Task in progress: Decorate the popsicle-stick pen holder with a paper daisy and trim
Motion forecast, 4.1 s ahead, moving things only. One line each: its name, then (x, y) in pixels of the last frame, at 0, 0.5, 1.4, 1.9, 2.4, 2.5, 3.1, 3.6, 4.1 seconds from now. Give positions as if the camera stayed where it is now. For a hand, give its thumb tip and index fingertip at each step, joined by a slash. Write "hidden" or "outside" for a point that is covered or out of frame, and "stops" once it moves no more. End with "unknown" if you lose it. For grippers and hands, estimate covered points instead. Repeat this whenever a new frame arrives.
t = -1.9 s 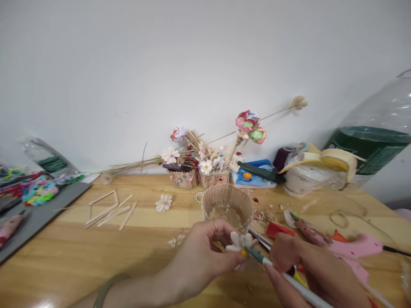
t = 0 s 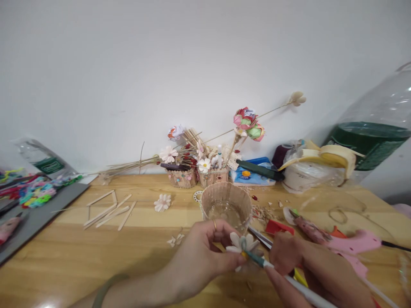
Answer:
white paper daisy with yellow center: (244, 253) (244, 253) (245, 254) (244, 252) (242, 251) (242, 250) (245, 261) (245, 267) (244, 269)
white marker with teal tip: hidden hidden (302, 279) (295, 279) (289, 279) (289, 279) (329, 257) (322, 271) (319, 270)
left hand: (258, 260)/(239, 247) (257, 263)/(239, 249) (254, 260)/(239, 248) (251, 261)/(241, 248) (247, 257)/(245, 249) (246, 256)/(246, 249) (245, 252)/(242, 236) (249, 255)/(259, 249) (249, 258)/(259, 254)

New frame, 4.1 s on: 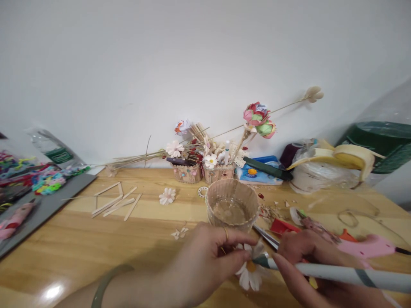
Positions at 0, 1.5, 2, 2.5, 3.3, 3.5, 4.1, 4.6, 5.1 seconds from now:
white paper daisy with yellow center: (251, 266) (250, 258) (251, 254) (252, 247) stops
white marker with teal tip: (334, 273) (338, 272) (342, 268) (353, 267) (355, 265) (357, 265) (353, 272) stops
left hand: (256, 255)/(267, 253) (258, 248)/(258, 236) (257, 244)/(255, 234) (255, 235)/(243, 231) (258, 239)/(240, 235) stops
right hand: (267, 249)/(282, 268) (279, 251)/(287, 264) (292, 244)/(306, 264) (295, 237)/(308, 259) (297, 237)/(309, 254) (296, 237)/(307, 254) (293, 240)/(302, 259) (298, 237)/(307, 254) (293, 235)/(303, 254)

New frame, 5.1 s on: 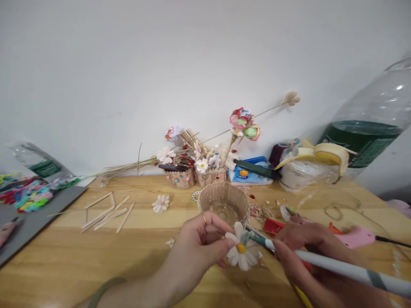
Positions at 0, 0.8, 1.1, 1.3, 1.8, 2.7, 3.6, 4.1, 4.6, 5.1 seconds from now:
white marker with teal tip: (329, 264) (325, 259) (326, 241) (326, 240) (323, 247) (324, 239) (330, 244) (332, 245) stops
right hand: (276, 233)/(286, 250) (272, 235)/(282, 252) (275, 226)/(286, 245) (275, 227)/(288, 247) (278, 230)/(289, 244) (275, 226)/(286, 243) (285, 227)/(297, 243) (278, 230)/(288, 247) (288, 229)/(299, 245) (288, 229)/(301, 248)

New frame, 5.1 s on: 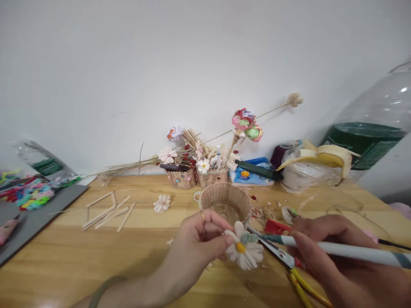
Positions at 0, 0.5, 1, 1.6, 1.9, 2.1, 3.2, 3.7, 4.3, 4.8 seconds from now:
white paper daisy with yellow center: (241, 247) (242, 248) (242, 248) (242, 249) (241, 250) (242, 251) (240, 253) (236, 250) (234, 229) (235, 229)
white marker with teal tip: (337, 249) (336, 249) (336, 251) (334, 256) (333, 258) (330, 258) (317, 256) (321, 264) (302, 258) (294, 262)
left hand: (241, 236)/(230, 236) (241, 236)/(231, 235) (242, 236)/(230, 235) (241, 236)/(230, 235) (242, 239)/(231, 237) (246, 242)/(233, 238) (243, 244)/(238, 236) (238, 238)/(239, 231) (236, 227)/(220, 223) (238, 230)/(220, 225)
right hand: (291, 232)/(304, 251) (287, 230)/(300, 247) (289, 235)/(303, 253) (279, 231)/(286, 247) (290, 235)/(304, 257) (284, 238)/(298, 258) (270, 240)/(283, 260) (281, 246)/(295, 258) (273, 239)/(273, 238) (268, 241)/(268, 240)

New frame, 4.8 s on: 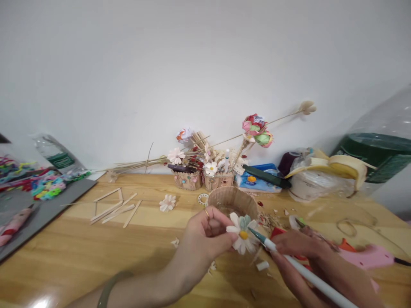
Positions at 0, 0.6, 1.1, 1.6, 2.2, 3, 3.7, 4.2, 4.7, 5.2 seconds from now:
white marker with teal tip: (305, 272) (315, 267) (313, 272) (309, 272) (303, 274) (315, 273) (312, 276) (315, 276) (319, 275) (320, 274)
right hand: (278, 249)/(278, 248) (280, 247)/(282, 244) (282, 254)/(285, 253) (278, 252)/(279, 253) (275, 248)/(275, 252) (280, 248)/(279, 251) (282, 252)/(284, 257) unknown

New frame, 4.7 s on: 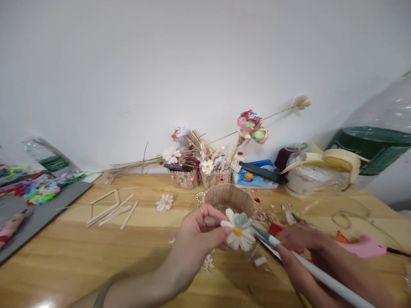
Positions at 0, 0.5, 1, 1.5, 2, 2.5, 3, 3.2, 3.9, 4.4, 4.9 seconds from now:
white marker with teal tip: (313, 269) (314, 268) (315, 269) (318, 271) (318, 271) (312, 271) (302, 273) (296, 274) (301, 273) (311, 268) (310, 270)
right hand: (283, 248)/(285, 251) (284, 247)/(285, 246) (285, 248)/(286, 248) (282, 248)/(285, 248) (283, 247)/(285, 250) (277, 247)/(279, 250) (274, 247)/(276, 255) (275, 253)/(276, 260) (270, 249)/(272, 256) (278, 247)/(280, 250) (276, 246)/(278, 250)

